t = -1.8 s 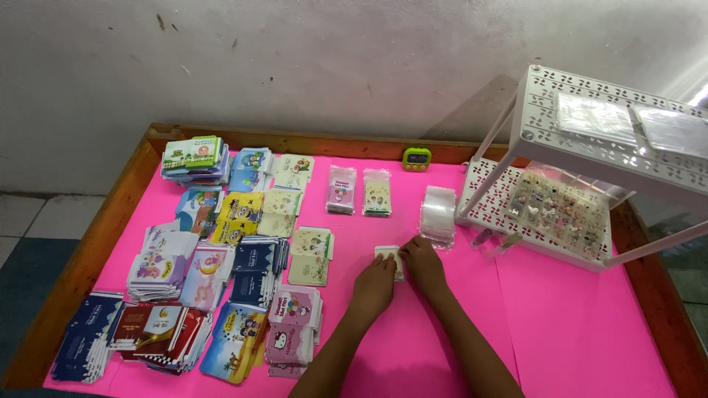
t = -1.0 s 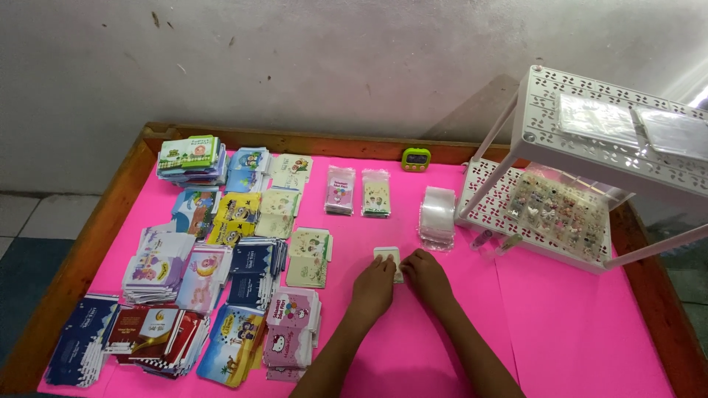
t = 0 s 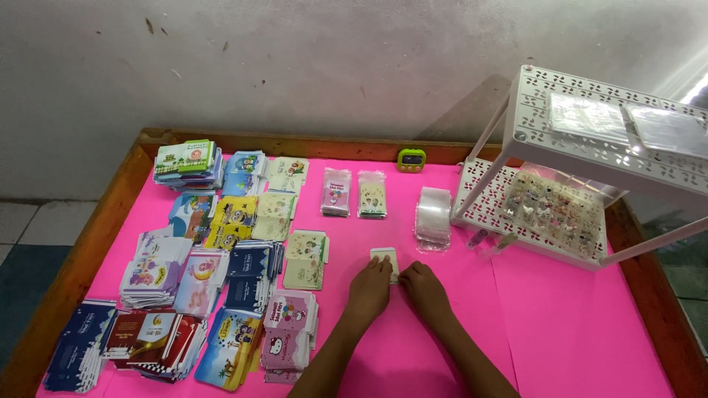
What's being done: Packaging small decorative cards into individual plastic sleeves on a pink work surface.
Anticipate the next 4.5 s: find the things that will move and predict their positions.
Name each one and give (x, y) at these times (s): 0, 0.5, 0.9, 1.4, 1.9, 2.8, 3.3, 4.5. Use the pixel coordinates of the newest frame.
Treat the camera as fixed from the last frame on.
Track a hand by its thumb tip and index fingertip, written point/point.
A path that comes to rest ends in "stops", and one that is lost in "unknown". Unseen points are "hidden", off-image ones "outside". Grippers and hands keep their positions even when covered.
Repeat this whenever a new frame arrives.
right hand: (400, 278)/(401, 279) (395, 254)/(398, 253) (396, 275)/(396, 264) (397, 284)/(396, 265) (394, 268)/(394, 244) (398, 286)/(397, 267) (398, 268)/(394, 250) (397, 283)/(395, 262)

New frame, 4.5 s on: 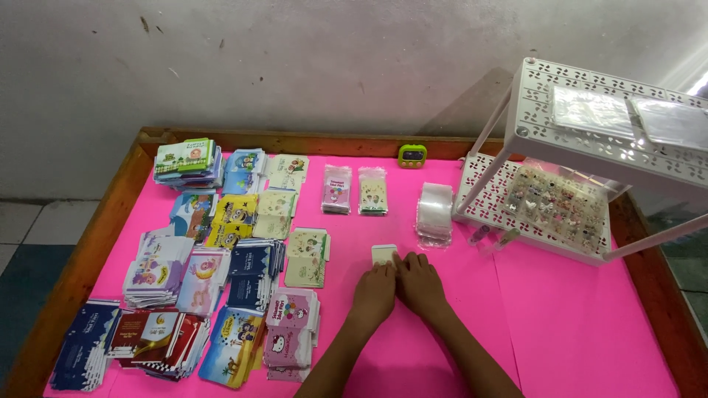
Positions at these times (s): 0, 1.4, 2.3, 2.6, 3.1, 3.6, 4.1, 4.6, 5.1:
clear plastic sleeve: (435, 211) (435, 211) (432, 213) (434, 216) (413, 229) (384, 244) (378, 261) stops
left hand: (385, 288)/(389, 269) (387, 274)/(388, 270) (390, 253)/(393, 250) (390, 250)/(394, 246) (412, 256)/(395, 213) (374, 249)/(373, 247) (379, 262)/(376, 262) stops
right hand: (399, 280)/(396, 259) (431, 231)/(435, 230) (435, 231)/(439, 232) (435, 229)/(447, 231) (413, 235)/(419, 221) (403, 238)/(403, 231) (393, 260)/(394, 244) stops

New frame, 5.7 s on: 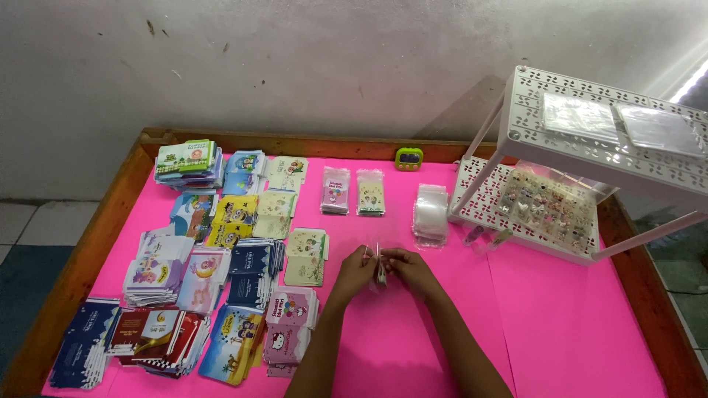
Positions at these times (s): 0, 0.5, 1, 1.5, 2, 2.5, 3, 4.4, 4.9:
folded cream cartoon card: (381, 269) (389, 254) (407, 246) (423, 232) (409, 233) (397, 244) (404, 241) (390, 262) (385, 271)
clear plastic sleeve: (374, 262) (378, 253) (377, 254) (378, 256) (382, 259) (387, 269) stops
left hand: (375, 258)/(376, 258) (378, 247)/(385, 250) (372, 243)/(374, 243) (382, 246)/(381, 244) (387, 254)/(388, 251) (395, 261)/(397, 260) (393, 257)/(396, 255) (392, 261)/(392, 260) (389, 256)/(389, 253)
right hand: (389, 261)/(379, 251) (381, 253)/(385, 246) (403, 241)/(408, 244) (419, 229)/(423, 235) (410, 234)/(416, 233) (397, 240)/(399, 241) (407, 241)/(412, 219) (396, 250)/(395, 242) (395, 257)/(395, 252)

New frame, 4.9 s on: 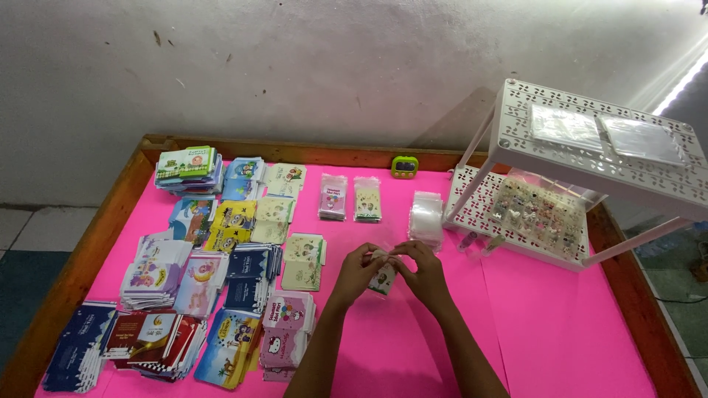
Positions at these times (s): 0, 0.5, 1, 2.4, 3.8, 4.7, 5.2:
folded cream cartoon card: (383, 273) (379, 275) (387, 274) (369, 199) stops
clear plastic sleeve: (383, 270) (380, 270) (388, 269) (369, 194) stops
left hand: (386, 258)/(387, 255) (385, 250)/(392, 256) (387, 260)/(389, 256) (356, 196)/(356, 195) (363, 194)/(356, 196) (301, 265)/(304, 233) (299, 258)/(305, 231)
right hand: (392, 259)/(392, 254) (390, 266)/(390, 262) (401, 257)/(404, 257) (400, 243)/(400, 233) (398, 245)/(397, 234) stops

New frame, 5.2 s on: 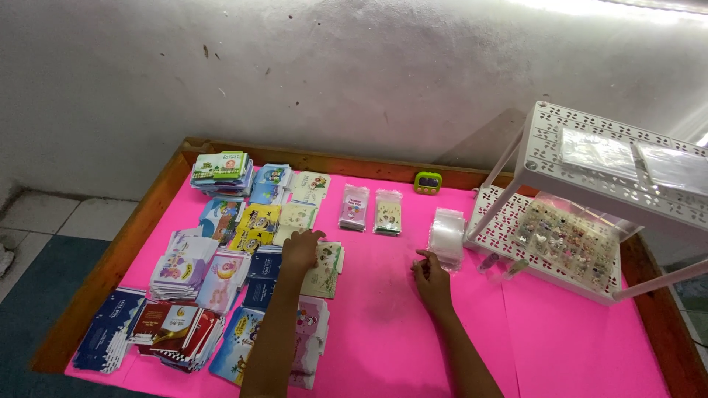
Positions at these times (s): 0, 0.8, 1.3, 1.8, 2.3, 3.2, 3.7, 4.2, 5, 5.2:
unfolded cream card with white back: (323, 269) (401, 260) (395, 264) (397, 267) (395, 268) (397, 269) (396, 267) (392, 273) (394, 279) (393, 283)
glue stick: (488, 263) (488, 263) (488, 263) (488, 263) (488, 263) (448, 253) (387, 268) (377, 249) (403, 251) (403, 254)
left hand: (316, 264)/(324, 238) (395, 260)/(400, 253) (382, 257)/(373, 253) (375, 266)/(372, 262) (370, 263)/(371, 253) (371, 274)/(374, 257) (373, 277)/(373, 266) (373, 278)/(370, 268) (377, 279)/(377, 274) (376, 278)/(376, 271)
right hand: (415, 262)/(416, 253) (407, 269)/(409, 261) (406, 276)/(406, 272) (401, 272)/(405, 263) (468, 258)/(485, 246) (444, 257)/(449, 246) (382, 272)/(384, 262) (374, 252)/(375, 245) (395, 252)/(399, 247) (395, 256)/(398, 249)

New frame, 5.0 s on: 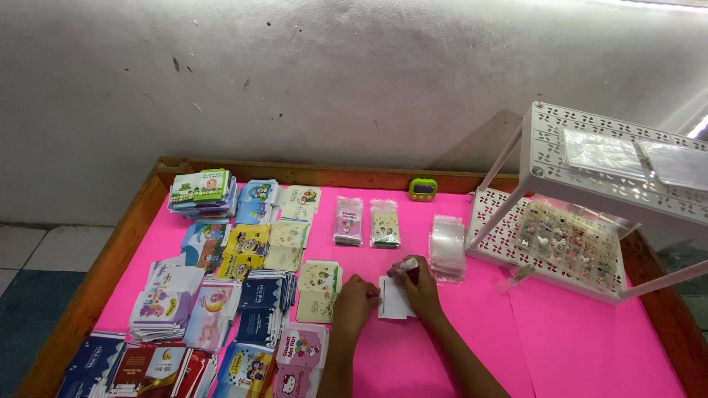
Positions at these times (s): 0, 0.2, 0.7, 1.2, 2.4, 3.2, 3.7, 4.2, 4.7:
glue stick: (404, 266) (404, 270) (388, 283) (386, 286) (393, 304) (386, 293) (387, 283) (396, 276) (410, 305)
left hand: (379, 300)/(379, 294) (378, 300)/(378, 292) (382, 311)/(381, 284) (378, 309)/(379, 283) (380, 309)/(382, 288) (377, 315)/(380, 283) (376, 318)/(376, 289) (384, 320)/(383, 301) (385, 319)/(382, 304)
right hand: (397, 270)/(400, 264) (398, 275)/(400, 267) (383, 290)/(385, 284) (383, 294)/(382, 282) (393, 312)/(391, 308) (386, 301)/(381, 291) (387, 293)/(382, 281) (388, 283)/(391, 274) (406, 313)/(406, 304)

